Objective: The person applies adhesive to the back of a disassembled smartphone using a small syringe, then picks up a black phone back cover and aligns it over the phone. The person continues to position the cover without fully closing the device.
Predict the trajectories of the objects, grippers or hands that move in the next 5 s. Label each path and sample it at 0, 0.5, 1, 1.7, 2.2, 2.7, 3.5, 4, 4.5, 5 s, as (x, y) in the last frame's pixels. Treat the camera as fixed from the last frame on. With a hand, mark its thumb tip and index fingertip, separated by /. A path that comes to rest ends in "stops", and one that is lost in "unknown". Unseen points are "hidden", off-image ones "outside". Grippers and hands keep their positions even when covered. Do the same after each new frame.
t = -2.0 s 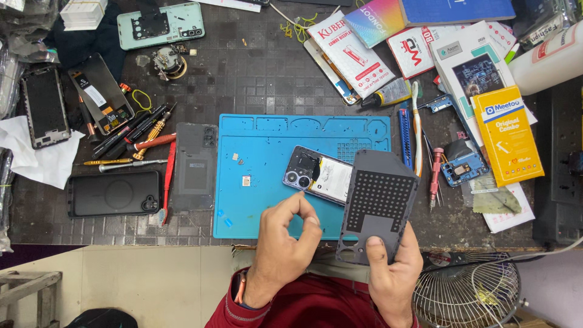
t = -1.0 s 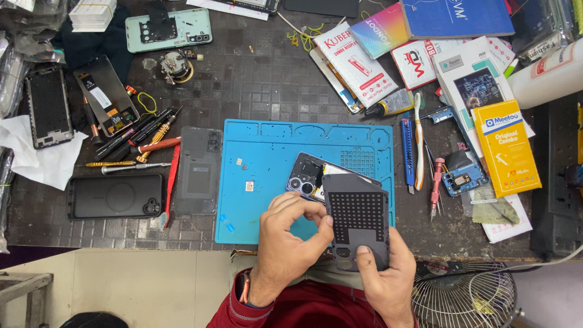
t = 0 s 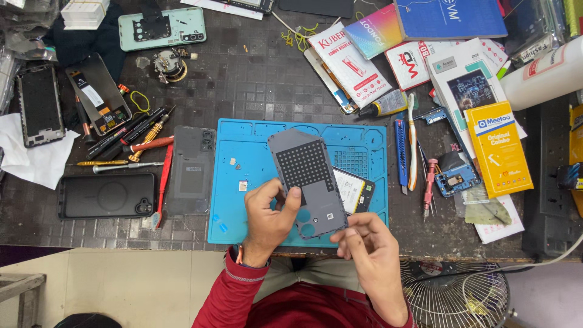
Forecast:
dark gray phone back cover: (308, 185) (306, 217) (282, 204) (275, 200) (281, 206) (294, 223) (301, 220) (301, 214) (284, 206) (282, 208)
left hand: (299, 189)/(294, 197) (320, 223)/(320, 211) (290, 205)/(291, 197) (282, 204)/(284, 207) (291, 210)/(292, 211) (308, 220)/(309, 211) (316, 218)/(317, 208) (311, 213)/(312, 203) (294, 208)/(292, 194) (292, 209)/(289, 195)
right hand: (350, 231)/(346, 223) (348, 225)/(352, 223) (385, 228)/(381, 231) (328, 259)/(350, 270) (339, 218)/(337, 217) (343, 218)/(341, 219) (344, 213)/(344, 216) (365, 213)/(367, 212) (445, 237)/(434, 258) (362, 236)/(358, 234)

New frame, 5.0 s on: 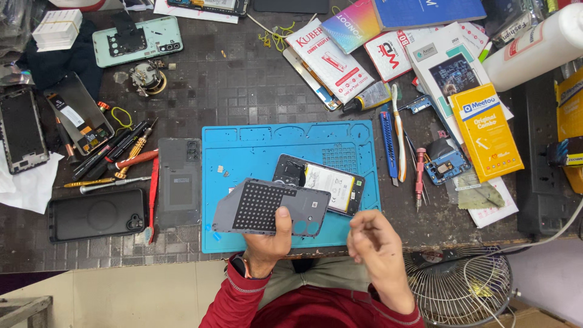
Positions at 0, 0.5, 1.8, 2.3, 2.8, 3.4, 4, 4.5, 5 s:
left hand: (283, 209)/(279, 195) (287, 210)/(285, 197) (287, 220)/(300, 219) (288, 220)/(301, 220) (296, 213)/(303, 209) (292, 212)/(297, 210) (280, 210)/(291, 210) (280, 211)/(286, 209) (287, 210)/(293, 208)
right hand: (356, 230)/(352, 228) (334, 227)/(338, 217) (316, 227)/(319, 220) (319, 228)/(324, 225) (325, 222)/(332, 219) (332, 225)/(335, 220) (377, 226)/(371, 234) (340, 240)/(353, 245) (322, 243)/(323, 240)

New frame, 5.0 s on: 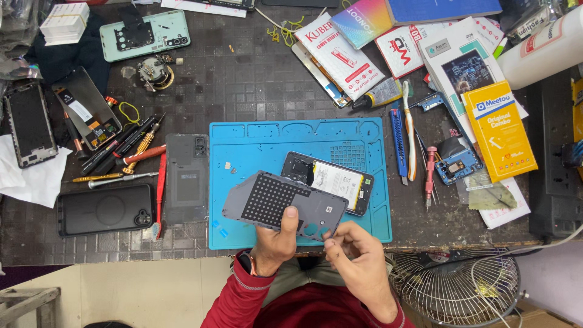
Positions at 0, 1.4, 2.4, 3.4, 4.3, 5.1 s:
dark gray phone back cover: (286, 206) (321, 194) (326, 197) (331, 194) (326, 195) (331, 190)
left hand: (291, 209)/(298, 207) (315, 206)/(313, 206) (311, 211)/(309, 208) (306, 198)/(304, 196) (301, 198)/(305, 195) (311, 203)/(312, 199)
right hand: (327, 242)/(327, 240) (331, 233)/(333, 228) (324, 232)/(325, 221) (340, 239)/(334, 234) (335, 241)/(332, 237) (336, 236)/(333, 234)

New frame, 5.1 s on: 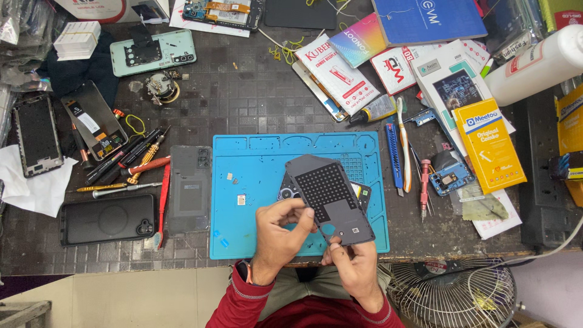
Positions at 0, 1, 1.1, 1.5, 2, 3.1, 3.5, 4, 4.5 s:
dark gray phone back cover: (330, 199) (335, 200) (335, 197) (338, 195) (337, 228) (320, 211) (321, 213) (337, 211) (337, 199)
left hand: (311, 211)/(312, 207) (320, 219)/(314, 221) (319, 217)/(313, 222) (318, 215)/(316, 215) (322, 220)/(324, 215) (320, 221)/(316, 215) (318, 221)/(311, 219) (318, 217)/(312, 216) (321, 217)/(319, 213)
right hand: (335, 244)/(332, 242) (331, 242)/(328, 232) (332, 242)/(330, 233) (339, 241)/(338, 234) (338, 236)/(344, 233) (332, 234)/(334, 232) (331, 234)/(336, 236) (334, 234)/(335, 231) (333, 233)/(331, 226)

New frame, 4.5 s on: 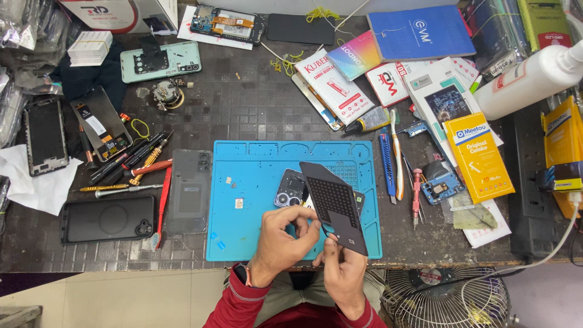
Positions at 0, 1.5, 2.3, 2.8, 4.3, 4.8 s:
dark gray phone back cover: (333, 208) (334, 198) (344, 259) (332, 251) (335, 235) (332, 237)
left hand: (317, 223)/(316, 220) (288, 217)/(288, 223) (292, 218)/(292, 222) (318, 218)/(320, 217) (318, 219)/(317, 219) (312, 219)/(309, 219)
right hand: (329, 241)/(327, 234) (345, 240)/(339, 235) (391, 221)/(381, 241) (377, 222)/(359, 233) (348, 224)/(352, 217) (343, 229)/(347, 219)

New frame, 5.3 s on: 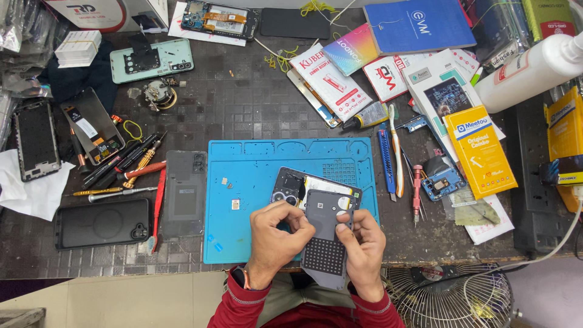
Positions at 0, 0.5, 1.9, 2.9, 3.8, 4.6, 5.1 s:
left hand: (304, 218)/(301, 218) (305, 214)/(304, 213) (313, 218)/(311, 213) (312, 216)/(312, 211) (312, 218)/(309, 216) (306, 216)/(304, 210) (311, 218)/(310, 214)
right hand: (341, 226)/(342, 222) (345, 225)/(347, 220) (343, 235)/(352, 228) (344, 232)/(352, 227) (340, 228)/(350, 228) (347, 226)/(352, 221) (344, 232)/(352, 228)

